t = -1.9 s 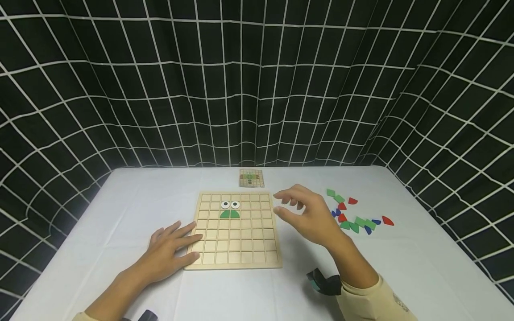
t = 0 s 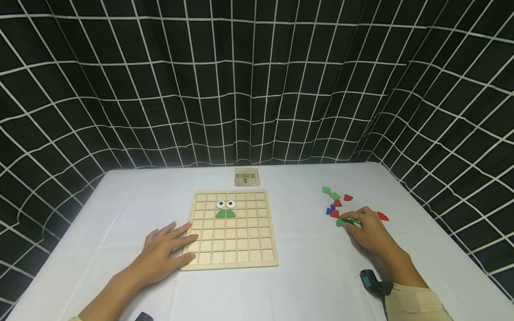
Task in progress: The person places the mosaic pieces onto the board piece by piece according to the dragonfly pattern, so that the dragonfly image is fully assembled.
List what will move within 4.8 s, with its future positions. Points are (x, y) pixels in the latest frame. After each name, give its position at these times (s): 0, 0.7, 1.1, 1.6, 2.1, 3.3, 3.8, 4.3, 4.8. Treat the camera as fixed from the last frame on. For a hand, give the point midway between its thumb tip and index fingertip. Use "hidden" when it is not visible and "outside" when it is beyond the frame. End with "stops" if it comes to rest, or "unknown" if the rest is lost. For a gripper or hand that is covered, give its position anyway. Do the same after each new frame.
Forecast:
green quarter-circle tile: (341, 223) (336, 227) (334, 226) (334, 228) (322, 213) (243, 206) (221, 212) (219, 220) (219, 221)
right hand: (348, 223) (344, 227) (342, 228) (342, 231) (330, 217) (250, 210) (227, 215) (224, 222) (226, 223)

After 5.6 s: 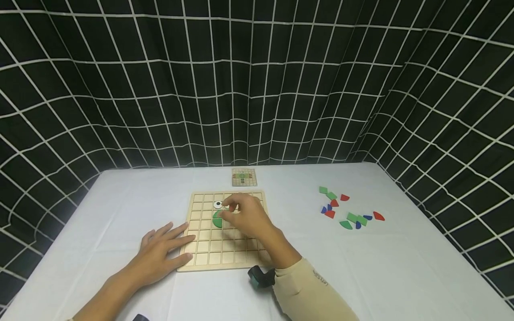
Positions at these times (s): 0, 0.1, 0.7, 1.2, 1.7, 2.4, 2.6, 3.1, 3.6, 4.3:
green quarter-circle tile: (346, 225) (346, 225) (346, 225) (346, 225) (346, 225) (344, 224) (341, 226) (339, 227) stops
right hand: (226, 211) (230, 207) (274, 204) (329, 203) (350, 208) (351, 225) (347, 226) (344, 227) (340, 230) (340, 232)

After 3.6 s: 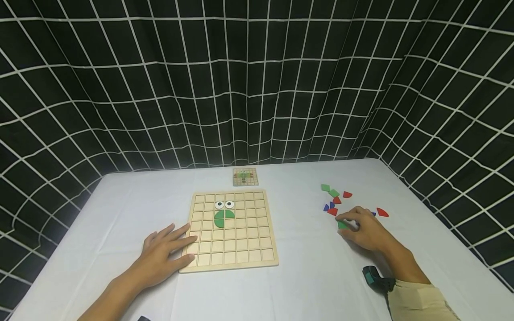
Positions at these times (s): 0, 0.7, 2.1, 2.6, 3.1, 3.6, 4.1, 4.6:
green quarter-circle tile: (342, 226) (339, 227) (304, 206) (267, 204) (233, 207) (231, 220) stops
right hand: (343, 228) (342, 230) (301, 209) (264, 206) (232, 210) (228, 220) stops

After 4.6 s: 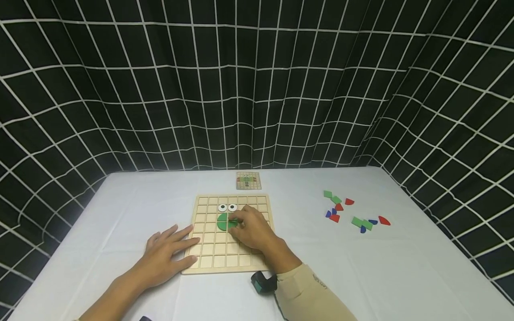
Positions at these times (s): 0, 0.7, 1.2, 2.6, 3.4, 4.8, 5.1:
right hand: (234, 226) (236, 215) (271, 195) (345, 190) (342, 203) (344, 206) (342, 202)

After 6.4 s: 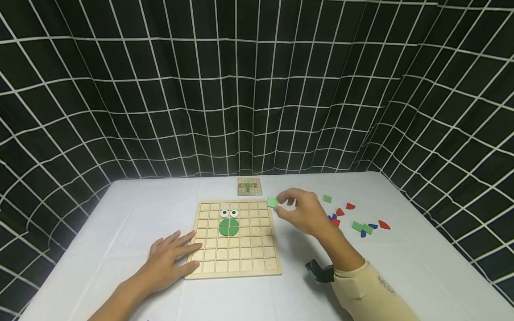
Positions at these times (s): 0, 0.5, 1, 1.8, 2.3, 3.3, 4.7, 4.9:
light green square tile: (272, 202) (235, 207) (217, 209) (214, 222) stops
right hand: (282, 205) (243, 211) (226, 212) (221, 223) (221, 224) (257, 203) (336, 185) (337, 191)

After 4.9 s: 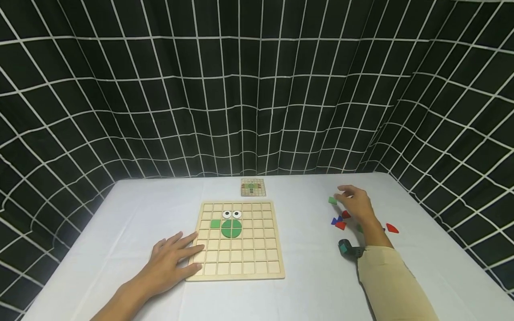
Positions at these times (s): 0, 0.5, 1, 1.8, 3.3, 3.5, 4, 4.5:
light green square tile: (333, 201) (332, 201) (331, 202) (330, 191) (267, 206) (253, 207) (222, 210) (210, 216)
right hand: (343, 192) (341, 202) (341, 204) (338, 193) (273, 208) (258, 210) (228, 212) (216, 218)

